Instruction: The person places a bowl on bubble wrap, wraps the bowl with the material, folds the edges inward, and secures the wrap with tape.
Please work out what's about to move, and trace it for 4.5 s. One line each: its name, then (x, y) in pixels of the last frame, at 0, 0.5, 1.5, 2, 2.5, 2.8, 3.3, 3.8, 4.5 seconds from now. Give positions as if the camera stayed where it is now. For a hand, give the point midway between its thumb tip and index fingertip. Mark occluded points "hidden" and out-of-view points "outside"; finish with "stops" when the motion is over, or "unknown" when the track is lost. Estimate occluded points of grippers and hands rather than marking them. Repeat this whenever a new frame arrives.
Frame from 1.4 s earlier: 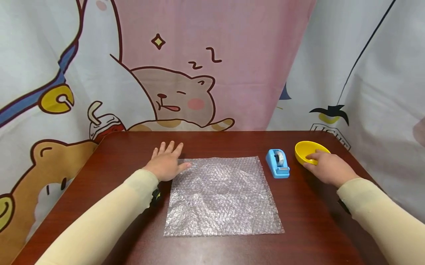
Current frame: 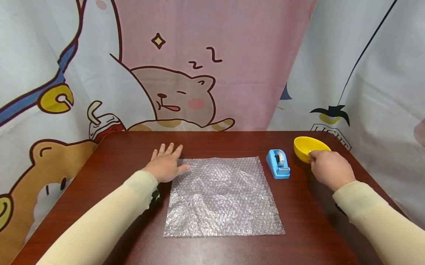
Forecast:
yellow plastic bowl: (310, 149) (300, 144) (271, 141) (245, 155) (231, 165) (225, 171) (220, 178) (218, 183) (219, 183)
right hand: (316, 160) (305, 159) (279, 162) (255, 175) (244, 184) (240, 189) (235, 196) (232, 200) (234, 202)

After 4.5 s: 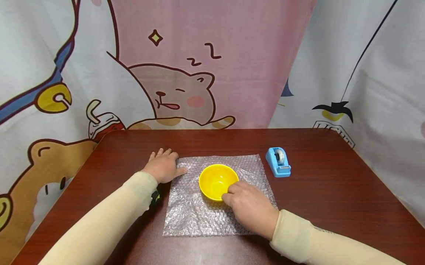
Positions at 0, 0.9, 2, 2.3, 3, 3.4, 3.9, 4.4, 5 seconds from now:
clear bubble wrap sheet: (217, 206) (218, 209) (221, 212) (221, 213) (223, 212) (223, 211) (223, 211) (223, 212) (228, 213)
left hand: (186, 163) (189, 164) (206, 170) (210, 175) (214, 181) (216, 184) (218, 186) (220, 188) (225, 189)
right hand: (234, 202) (233, 203) (234, 204) (234, 204) (234, 204) (233, 204) (234, 203) (231, 200) (241, 181)

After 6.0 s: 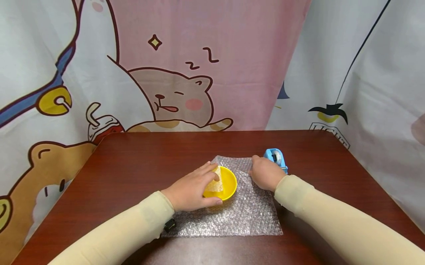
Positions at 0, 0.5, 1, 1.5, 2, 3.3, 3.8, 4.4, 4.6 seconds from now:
left hand: (224, 192) (224, 191) (224, 190) (225, 190) (225, 189) (225, 187) (225, 184) stops
right hand: (257, 169) (256, 165) (256, 161) (257, 157) (260, 156) (244, 175) (240, 180) (234, 183) (233, 185)

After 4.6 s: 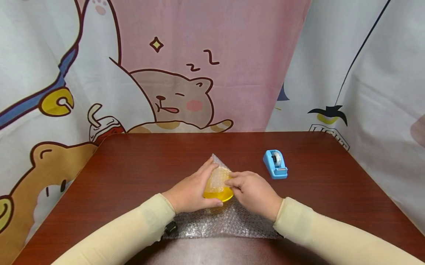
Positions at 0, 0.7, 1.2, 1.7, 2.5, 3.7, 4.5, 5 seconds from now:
right hand: (233, 186) (229, 191) (228, 192) (228, 193) (228, 194) (233, 195) (253, 214) (266, 234)

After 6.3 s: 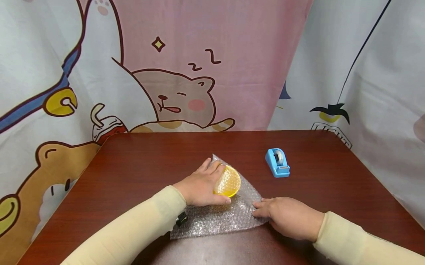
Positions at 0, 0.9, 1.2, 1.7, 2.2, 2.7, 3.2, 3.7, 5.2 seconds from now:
clear bubble wrap sheet: (224, 208) (224, 208) (224, 208) (224, 208) (223, 208) (221, 208) (219, 209) (215, 208) (210, 207)
right hand: (266, 218) (265, 213) (267, 207) (265, 204) (265, 205) (261, 200) (251, 191) (239, 183) (224, 174)

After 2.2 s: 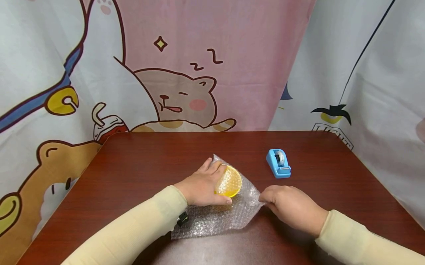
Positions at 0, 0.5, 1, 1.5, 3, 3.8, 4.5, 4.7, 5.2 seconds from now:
yellow plastic bowl: (227, 182) (227, 182) (227, 182) (225, 183) (223, 185) (220, 185) (217, 184) stops
clear bubble wrap sheet: (224, 208) (222, 208) (220, 209) (216, 208) (211, 208) (209, 207) (209, 204) (207, 204) (205, 202)
right hand: (267, 205) (262, 201) (252, 192) (241, 183) (225, 174) (220, 169) (220, 168) stops

